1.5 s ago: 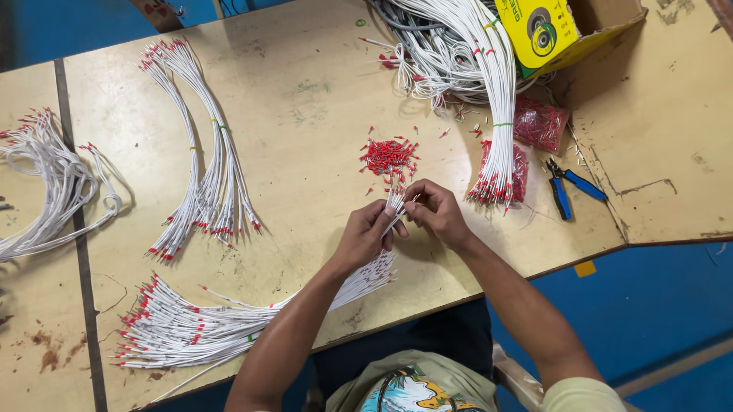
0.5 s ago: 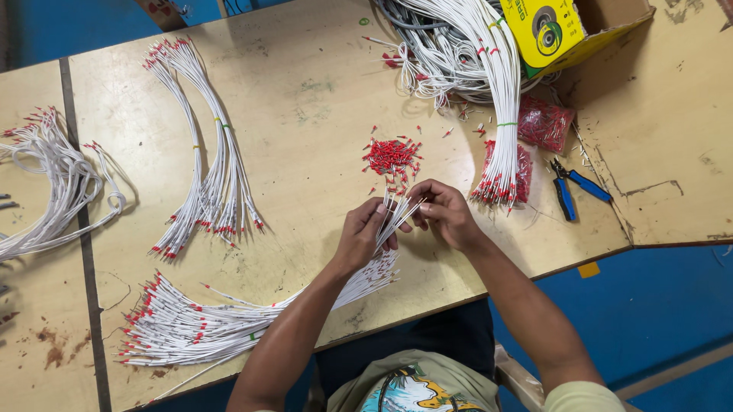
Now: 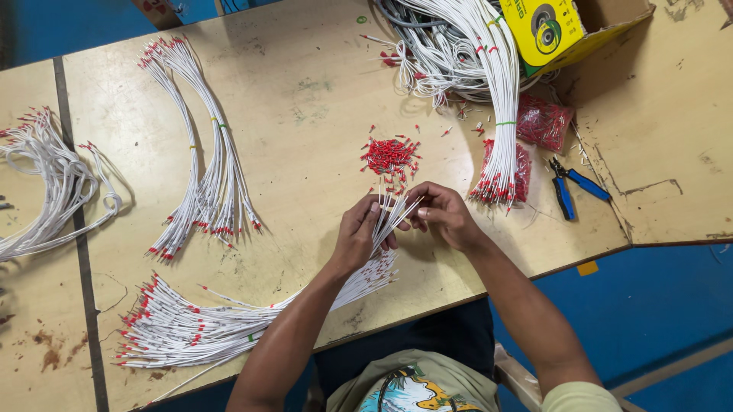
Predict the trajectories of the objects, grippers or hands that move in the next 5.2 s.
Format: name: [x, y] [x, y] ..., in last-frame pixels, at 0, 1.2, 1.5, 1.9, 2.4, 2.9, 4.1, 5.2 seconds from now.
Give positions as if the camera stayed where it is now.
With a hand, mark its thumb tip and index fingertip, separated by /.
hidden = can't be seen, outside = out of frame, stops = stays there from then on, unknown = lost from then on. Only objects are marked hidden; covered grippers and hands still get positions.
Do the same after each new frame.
bunch of white wires: [386, 220] [397, 199] [395, 196] [386, 224] [335, 205] [325, 193] [346, 222] [357, 213]
left hand: [375, 202]/[396, 204] [398, 203]/[402, 205] [399, 204]/[397, 197] [386, 233]/[388, 217] [340, 211]/[343, 209] [335, 196]/[337, 195] [355, 231]/[355, 225] [368, 226]/[364, 220]
right hand: [422, 214]/[411, 200] [411, 201]/[410, 189] [402, 190]/[404, 180] [396, 208]/[394, 207] [373, 208]/[377, 197] [350, 212]/[355, 197] [368, 215]/[373, 207] [388, 198]/[387, 194]

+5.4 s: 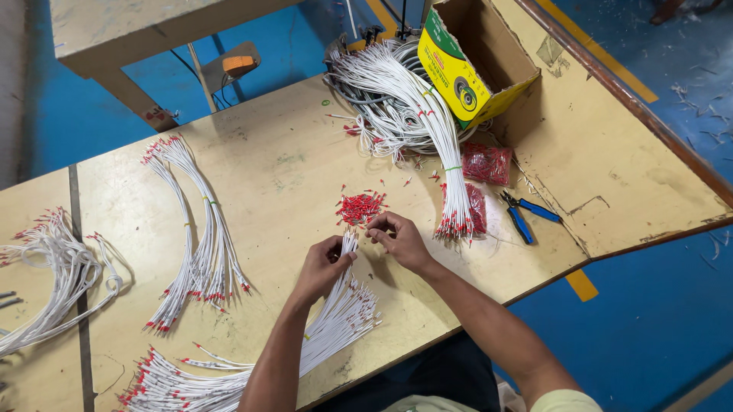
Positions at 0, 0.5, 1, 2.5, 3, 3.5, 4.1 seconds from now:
bunch of white wires: [348, 246] [362, 248] stops
left hand: [354, 255]/[352, 252] [368, 259]/[364, 254] [373, 256]/[369, 251] [371, 255]/[366, 250] [368, 258]/[363, 253] stops
right hand: [369, 230]/[367, 227] [382, 230]/[380, 226] [388, 228]/[384, 225] [385, 230]/[382, 226] [385, 235]/[379, 229] [382, 243]/[380, 242] [383, 237]/[382, 238]

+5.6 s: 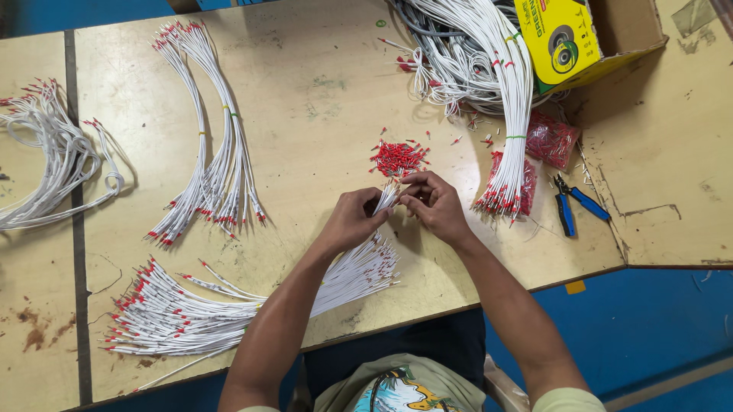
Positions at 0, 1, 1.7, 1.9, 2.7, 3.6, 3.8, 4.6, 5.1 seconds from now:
bunch of white wires: [385, 201] [384, 197] [382, 195] [385, 194] [386, 196] [383, 187] stops
left hand: [390, 211]/[384, 207] [390, 205]/[386, 198] [389, 205]/[384, 199] [391, 206]/[384, 200] [393, 206]/[387, 198] [389, 194]/[383, 190] stops
right hand: [403, 198]/[404, 180] [422, 195]/[429, 191] [416, 183]/[410, 176] [413, 181]/[411, 176] [407, 189]/[407, 185] [416, 177]/[423, 174] [416, 175]/[422, 175] [407, 176]/[406, 172] [403, 183]/[402, 177]

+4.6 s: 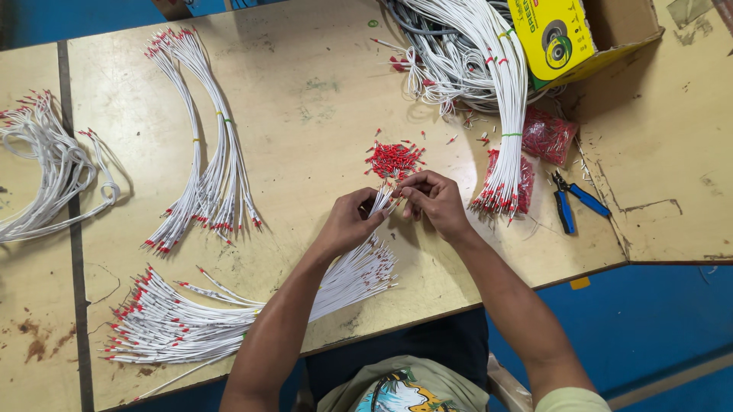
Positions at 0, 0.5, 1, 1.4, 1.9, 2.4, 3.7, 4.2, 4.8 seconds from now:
right hand: [405, 189]/[404, 186] [401, 197]/[400, 191] [408, 193]/[414, 188] [400, 199]/[408, 196] [406, 205]/[413, 201] [416, 188]/[420, 182] [404, 192]/[397, 187] [398, 201]/[396, 194] [414, 187]/[420, 183]

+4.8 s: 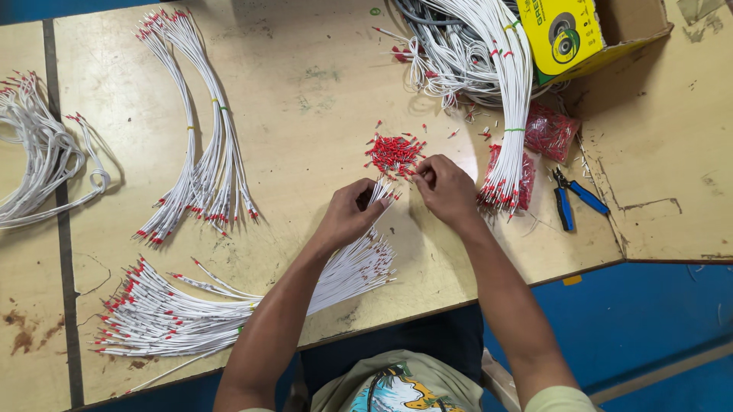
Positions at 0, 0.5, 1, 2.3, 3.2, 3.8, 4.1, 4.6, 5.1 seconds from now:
right hand: [415, 178]/[422, 174] [412, 183]/[416, 182] [409, 182]/[401, 174] [411, 177]/[411, 178] [407, 179]/[414, 172] [412, 177]/[416, 178] [407, 181]/[401, 174] [407, 180]/[402, 177] [406, 182]/[403, 180]

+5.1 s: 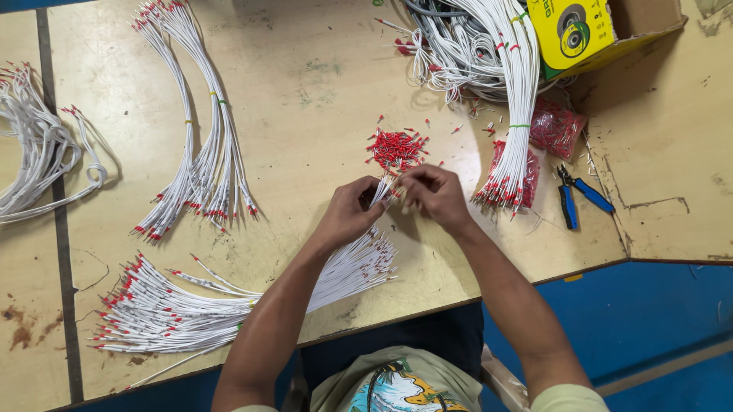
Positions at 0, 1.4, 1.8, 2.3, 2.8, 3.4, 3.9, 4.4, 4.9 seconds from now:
left hand: [386, 203]/[384, 193] [388, 198]/[385, 191] [388, 198]/[385, 191] [386, 195]/[380, 188] [377, 190]/[375, 185] [379, 193]/[377, 186] [387, 194]/[381, 186] stops
right hand: [408, 182]/[404, 180] [413, 174]/[409, 167] [411, 175]/[408, 169] [419, 166]/[420, 162] [404, 167]/[411, 165] [406, 172]/[401, 165] [411, 172]/[405, 167] [409, 175]/[403, 173] [406, 177]/[403, 171]

